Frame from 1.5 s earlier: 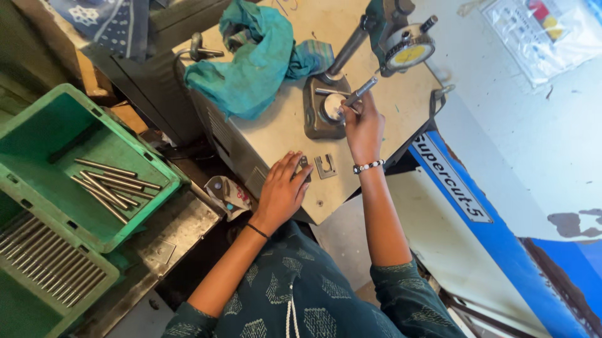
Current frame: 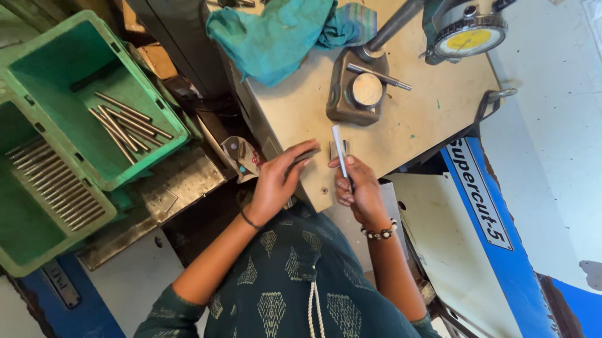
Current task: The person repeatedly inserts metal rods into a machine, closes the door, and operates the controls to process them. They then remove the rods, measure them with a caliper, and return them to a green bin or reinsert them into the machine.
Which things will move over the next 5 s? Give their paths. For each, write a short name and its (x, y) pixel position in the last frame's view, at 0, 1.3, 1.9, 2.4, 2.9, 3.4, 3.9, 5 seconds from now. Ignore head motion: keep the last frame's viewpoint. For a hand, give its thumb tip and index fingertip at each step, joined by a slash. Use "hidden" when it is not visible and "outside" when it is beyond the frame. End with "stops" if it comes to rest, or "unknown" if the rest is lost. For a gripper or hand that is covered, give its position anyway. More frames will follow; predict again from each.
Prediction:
shiny machined metal rod: (341, 156) (343, 175) (353, 177) (378, 172) (382, 177) (361, 183) (350, 185) (345, 187)
dark U-shaped snap gauge: (304, 157) (326, 178) (344, 179) (329, 162) (315, 146) stops
light U-shaped snap gauge: (337, 150) (337, 150) (337, 150) (337, 150) (340, 163) (338, 186) stops
left hand: (304, 164)/(313, 147) (330, 183)/(346, 162) (334, 193)/(362, 171) (340, 169)/(330, 135) (344, 195)/(353, 172) (345, 193)/(344, 179) (341, 193)/(347, 178) (344, 197)/(355, 180)
right hand: (349, 159)/(334, 166) (354, 160)/(342, 183) (358, 171)/(354, 191) (378, 166)/(372, 165) (384, 177)/(376, 174) (366, 183)/(352, 172) (356, 186)/(347, 164) (351, 189)/(345, 157)

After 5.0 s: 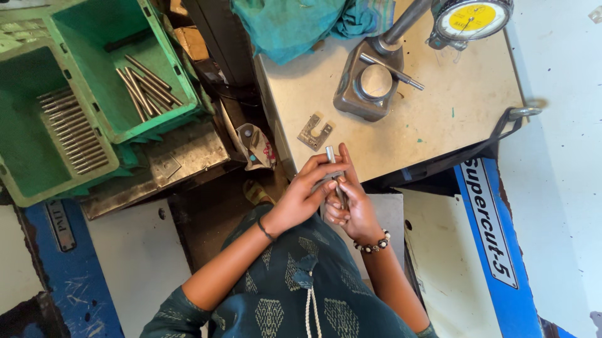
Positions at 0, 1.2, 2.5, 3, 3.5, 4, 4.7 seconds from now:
shiny machined metal rod: (336, 176) (310, 245) outside outside outside outside outside
left hand: (331, 184)/(344, 167) (284, 252)/(307, 252) outside outside outside outside outside
right hand: (340, 177)/(342, 146) (322, 255)/(304, 264) outside outside outside outside outside

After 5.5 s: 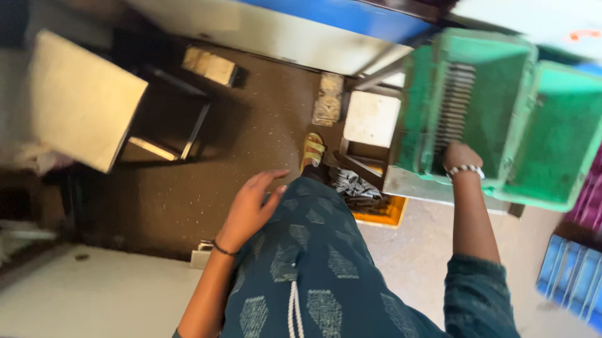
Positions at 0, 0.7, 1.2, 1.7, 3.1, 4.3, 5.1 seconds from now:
left hand: (282, 191)/(285, 174) (139, 270)/(139, 262) (2, 289)/outside outside outside outside outside
right hand: (445, 153)/(448, 151) (168, 246)/(159, 245) outside outside outside outside outside

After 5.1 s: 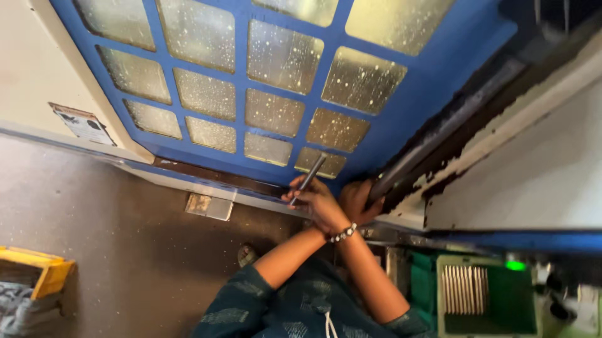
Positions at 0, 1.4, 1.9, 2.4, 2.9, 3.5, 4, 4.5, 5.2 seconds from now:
right hand: (296, 191)/(295, 184) (296, 178)/(292, 174) (298, 176)/(294, 175) (289, 179)/(285, 180) (290, 178)/(288, 181) (293, 176)/(290, 174) stops

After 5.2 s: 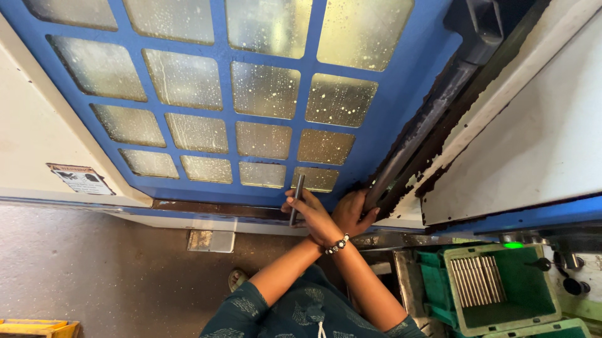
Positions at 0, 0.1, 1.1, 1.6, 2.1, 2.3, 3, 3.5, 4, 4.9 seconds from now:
dull gray metal rod: (296, 200) (296, 200) (302, 200) (303, 205) (302, 212) (301, 213) (307, 198) (309, 196) (310, 200) (301, 199)
blue sliding machine door with windows: (265, 90) (265, 90) (259, 91) (259, 93) (264, 114) stops
right hand: (290, 199)/(287, 195) (290, 199)/(288, 195) (296, 200)/(292, 195) (297, 206)/(293, 201) (295, 218)/(290, 212) (296, 216)/(290, 210) (304, 198)/(299, 190) (307, 197)/(305, 187) (306, 199)/(304, 189) (294, 198)/(293, 191)

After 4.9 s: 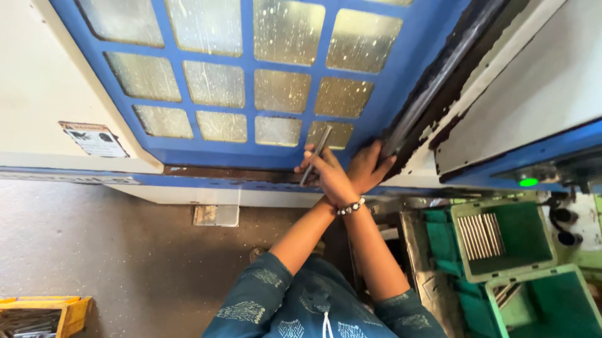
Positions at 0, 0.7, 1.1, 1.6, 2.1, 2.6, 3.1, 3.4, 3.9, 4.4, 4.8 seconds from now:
dull gray metal rod: (315, 156) (325, 150) (325, 152) stops
blue sliding machine door with windows: (287, 34) (276, 34) (274, 37) (277, 36) stops
left hand: (392, 160)/(381, 144) (396, 151)/(387, 150) stops
right hand: (309, 154)/(307, 148) (321, 149)/(314, 146) (324, 149)/(314, 143) (335, 140)/(313, 148) (349, 135)/(319, 153) (339, 140)/(316, 152) (336, 140)/(314, 152) (335, 140)/(315, 151) stops

